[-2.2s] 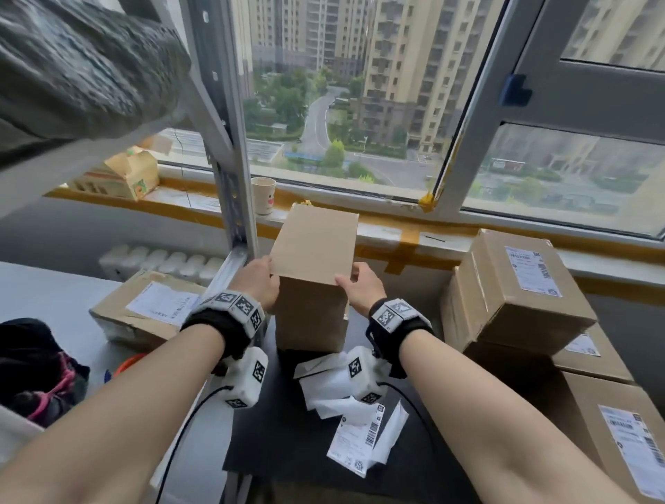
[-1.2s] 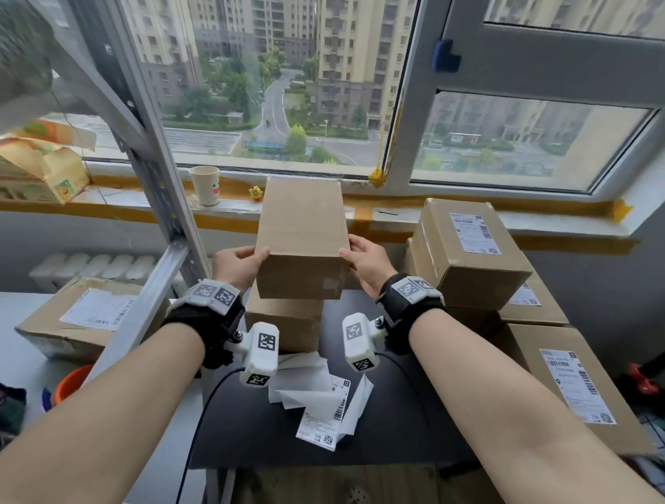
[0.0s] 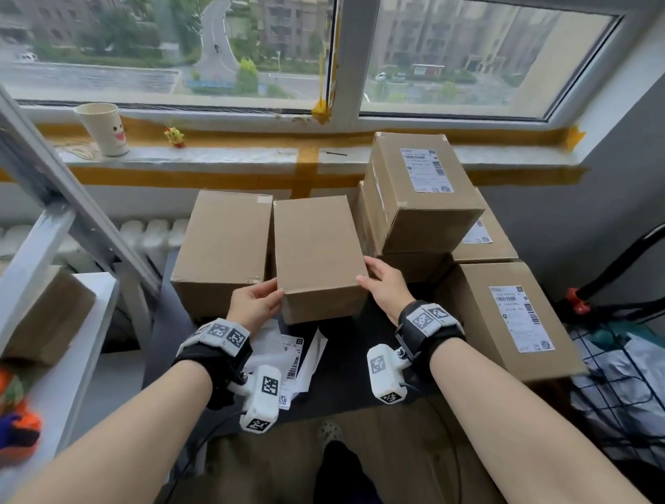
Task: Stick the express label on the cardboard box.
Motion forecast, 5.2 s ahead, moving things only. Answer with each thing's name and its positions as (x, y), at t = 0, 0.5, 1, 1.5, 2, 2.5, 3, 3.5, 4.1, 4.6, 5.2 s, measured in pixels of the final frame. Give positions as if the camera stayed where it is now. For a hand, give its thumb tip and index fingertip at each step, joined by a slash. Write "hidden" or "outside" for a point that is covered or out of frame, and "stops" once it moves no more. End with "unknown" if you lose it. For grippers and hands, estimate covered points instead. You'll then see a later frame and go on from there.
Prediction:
white printed express label: (287, 367) (287, 367) (287, 367) (287, 367) (286, 367) (288, 365) (268, 329) (270, 317) (261, 310) (284, 306) (304, 280)
left hand: (283, 293)/(280, 282) (295, 282)/(289, 267) (274, 330)/(280, 306) (245, 445)/(257, 417) (244, 429)/(255, 401) (255, 387)/(255, 386) (253, 360)/(248, 352) (271, 318)/(276, 329) (260, 317)/(268, 323) (246, 345)/(251, 346) (236, 367)/(241, 367)
right hand: (360, 279)/(362, 259) (359, 274)/(362, 256) (326, 303)/(321, 280) (283, 397)/(280, 378) (281, 403)/(281, 379) (281, 416)/(287, 399) (284, 344)/(281, 341) (278, 330)/(269, 321) (268, 320)/(267, 319) (293, 293)/(291, 296) (326, 263)/(324, 264)

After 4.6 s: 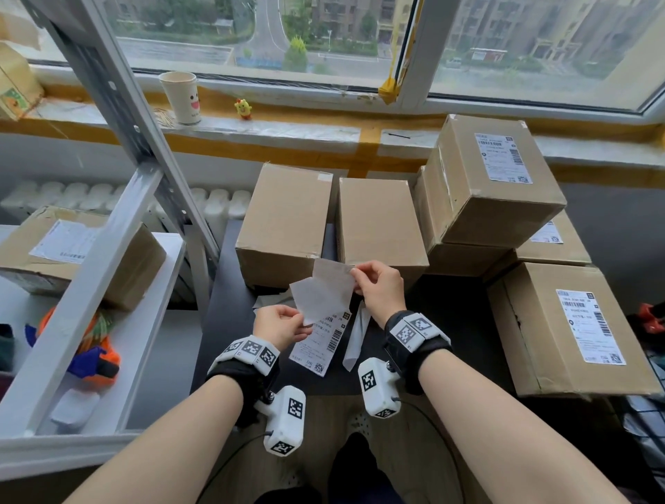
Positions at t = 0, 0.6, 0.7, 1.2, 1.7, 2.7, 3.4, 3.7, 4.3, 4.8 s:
white printed express label: (334, 284) (355, 259) (357, 259) (350, 254) (344, 260) (365, 222) (360, 231) (377, 229) (379, 210) (382, 214)
white printed express label: (321, 341) (321, 341) (321, 341) (335, 300) (333, 304) (322, 310) (330, 324) stops
white label backing paper: (310, 300) (310, 309) (310, 309) (314, 317) (331, 360) stops
left hand: (300, 315)/(304, 317) (285, 336)/(292, 336) (285, 337)/(289, 336) (287, 338)/(290, 340) (322, 293)/(309, 277) (308, 287)/(299, 283) (343, 230)/(339, 238) (353, 235)/(350, 235) (364, 220)/(358, 221) (369, 220)/(366, 220)
right hand: (350, 271)/(349, 273) (386, 244)/(384, 246) (390, 244)/(389, 244) (380, 246)/(379, 249) (370, 245)/(368, 249) (392, 220)/(389, 220) (385, 257)/(380, 249) (401, 262)/(394, 247) (404, 235)/(397, 219) (399, 225)/(402, 222)

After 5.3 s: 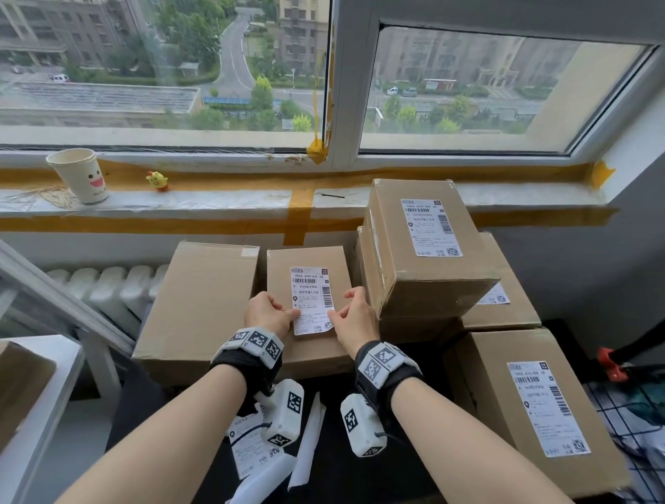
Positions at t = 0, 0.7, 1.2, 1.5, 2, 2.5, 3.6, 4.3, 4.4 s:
left hand: (301, 311)/(282, 308) (301, 313)/(288, 308) (295, 348)/(302, 328) (294, 354)/(298, 327) (291, 355)/(298, 324) (291, 355)/(298, 325) (294, 358)/(303, 327) (294, 356)/(304, 319) (292, 355)/(304, 316)
right hand: (331, 309)/(344, 295) (329, 312)/(344, 299) (298, 357)/(297, 325) (322, 352)/(328, 323) (296, 326)/(296, 306) (313, 287)/(316, 271) (320, 359)/(326, 326) (316, 309)/(316, 285) (301, 316)/(297, 294)

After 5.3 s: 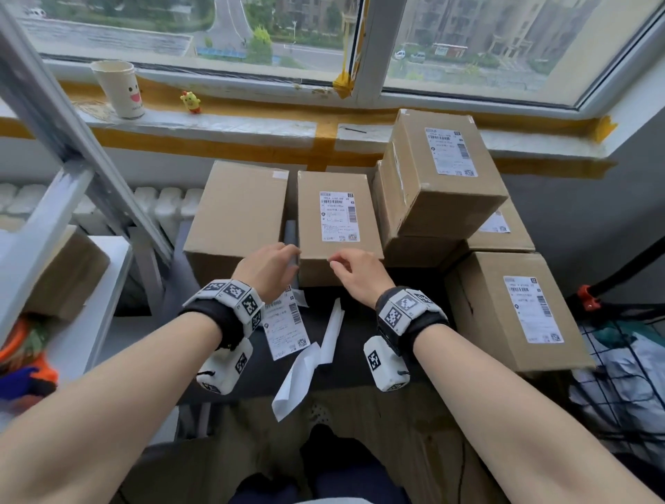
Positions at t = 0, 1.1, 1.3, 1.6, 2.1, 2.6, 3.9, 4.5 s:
white printed express label: (284, 324) (280, 321) (283, 309) (283, 306) (282, 298) (273, 276) (245, 276) (270, 291)
left hand: (298, 262)/(300, 248) (272, 337)/(272, 337) (262, 329)/(265, 331) (276, 327)/(275, 328) (277, 317)/(279, 319) (272, 291)/(278, 298) (260, 286)/(263, 296) (270, 286)/(271, 293)
right hand: (332, 262)/(328, 263) (292, 355)/(284, 334) (295, 341)/(288, 321) (298, 333)/(287, 314) (292, 335)/(282, 305) (293, 306)/(278, 289) (264, 295)/(259, 288) (273, 290)/(268, 285)

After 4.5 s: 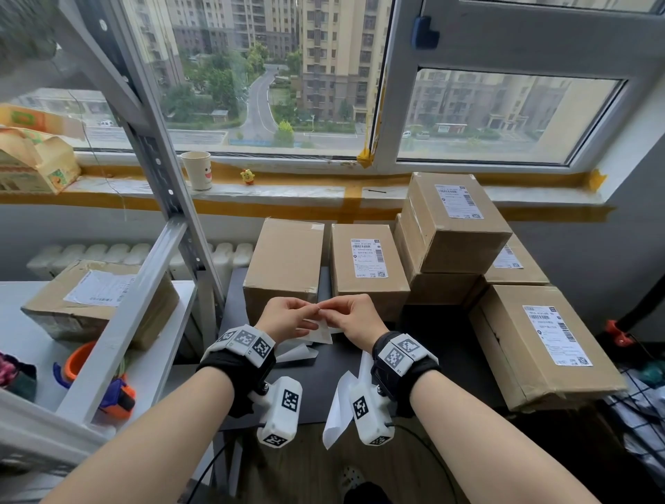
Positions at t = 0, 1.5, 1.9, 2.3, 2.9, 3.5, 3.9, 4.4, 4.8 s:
white printed express label: (317, 313) (332, 323) (329, 336) (337, 329) (356, 316) (331, 305) (306, 280) (295, 259) (294, 247)
white label backing paper: hidden (318, 329) (319, 339) (305, 347) (299, 348) (304, 382) stops
left hand: (320, 304)/(320, 310) (302, 343)/(304, 335) (312, 327)/(312, 332) (292, 350)/(293, 350) (282, 359)/(281, 356) (301, 298)/(306, 310) (296, 287)/(296, 291) (277, 262)/(277, 265) (280, 254)/(276, 252)
right hand: (321, 311)/(316, 308) (352, 303)/(349, 306) (339, 313)/(336, 317) (359, 308)/(357, 310) (379, 299)/(375, 299) (334, 294)/(331, 295) (295, 306)/(293, 305) (312, 270)/(319, 271) (307, 260)/(313, 257)

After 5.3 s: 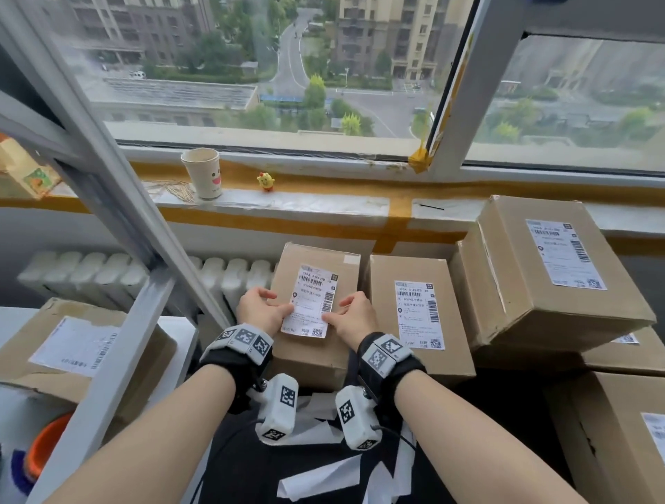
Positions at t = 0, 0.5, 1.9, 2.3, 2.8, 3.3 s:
left hand: (295, 307)/(279, 299) (293, 307)/(278, 298) (271, 329)/(274, 305) (272, 331)/(273, 304) (272, 332)/(273, 305) (264, 338)/(285, 306)
right hand: (324, 312)/(341, 302) (324, 312)/(338, 302) (322, 335)/(325, 310) (325, 295)/(329, 273) (297, 310)/(297, 286) (322, 366)/(319, 329)

